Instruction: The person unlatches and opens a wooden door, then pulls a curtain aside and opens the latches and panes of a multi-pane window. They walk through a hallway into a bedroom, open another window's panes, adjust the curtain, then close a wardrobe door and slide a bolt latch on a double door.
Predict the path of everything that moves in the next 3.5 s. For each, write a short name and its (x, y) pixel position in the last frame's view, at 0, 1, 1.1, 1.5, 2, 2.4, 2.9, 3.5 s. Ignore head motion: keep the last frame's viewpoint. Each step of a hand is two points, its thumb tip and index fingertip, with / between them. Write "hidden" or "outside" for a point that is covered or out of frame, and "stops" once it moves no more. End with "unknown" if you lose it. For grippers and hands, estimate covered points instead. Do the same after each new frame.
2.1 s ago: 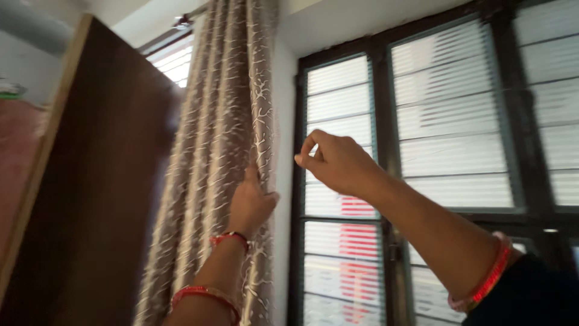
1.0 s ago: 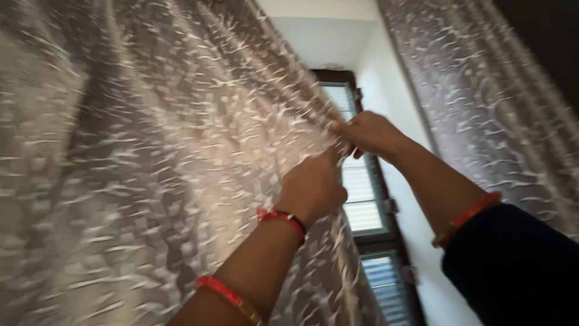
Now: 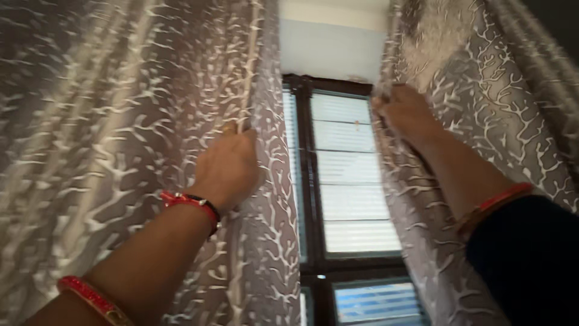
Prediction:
brown branch-patterned curtain: (149, 154) (75, 215) (72, 238) outside outside outside outside outside
brown branch-patterned curtain: (475, 145) (342, 204) (341, 239) outside outside outside outside hidden
left hand: (247, 159)/(249, 147) (189, 258)/(201, 220) (202, 310)/(213, 264) outside outside unknown
right hand: (369, 99)/(376, 104) (251, 177)/(282, 136) (252, 214)/(288, 157) outside outside outside unknown

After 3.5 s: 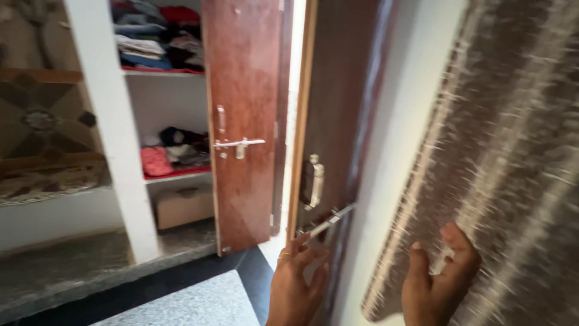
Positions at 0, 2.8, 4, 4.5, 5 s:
reddish wooden door leaf: (244, 127) (236, 99) hidden hidden hidden
reddish wooden door leaf: hidden hidden (305, 132) (305, 132) (299, 145)
left hand: (325, 267)/(324, 253) (213, 116)/(208, 105) unknown
right hand: (416, 248)/(447, 228) (276, 126)/(287, 122) (291, 152)/(299, 145) (308, 147)/(309, 150) (299, 148)/(311, 149)

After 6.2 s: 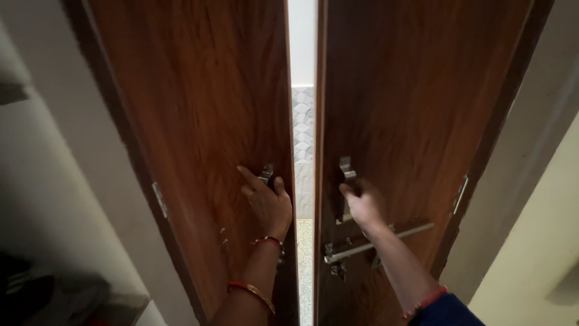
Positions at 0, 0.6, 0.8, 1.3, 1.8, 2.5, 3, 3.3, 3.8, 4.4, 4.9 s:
reddish wooden door leaf: (213, 136) (219, 144) (222, 152) (216, 147) (214, 150) (210, 162) (214, 171) (206, 173) (202, 176) (197, 168) (212, 149)
reddish wooden door leaf: (407, 136) (393, 154) (399, 167) (395, 162) (392, 157) stops
steel sliding bolt latch: (377, 245) (377, 245) (377, 245) (377, 245) (371, 230) (366, 233) (339, 233) (327, 232) (317, 232) (314, 237) (329, 235)
left hand: (280, 170)/(233, 156) (289, 177)/(262, 154) (294, 179)/(267, 155) (293, 181)/(266, 146) (295, 179)/(267, 142) (292, 184)/(266, 154) (333, 178)/(269, 167) (324, 181)/(265, 168) (318, 185)/(263, 171) (326, 187)/(271, 171) (298, 190)/(287, 196)
right hand: (342, 186)/(347, 186) (331, 174)/(336, 179) (335, 173)/(344, 174) (340, 182)/(345, 184) (370, 230)/(374, 235) (363, 235)/(365, 240) (336, 241)/(333, 246) (320, 238)/(317, 244) (312, 243)/(309, 241) (337, 242)/(334, 256) (346, 257)/(347, 258)

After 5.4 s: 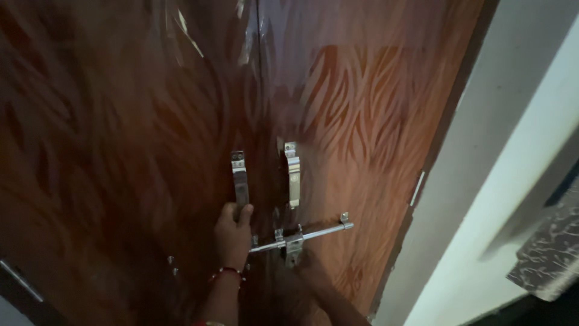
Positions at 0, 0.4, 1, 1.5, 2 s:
left hand: (250, 198)/(242, 202) (246, 215)/(240, 204) outside outside outside
right hand: (292, 258)/(296, 240) (402, 298)/(399, 288) outside outside unknown

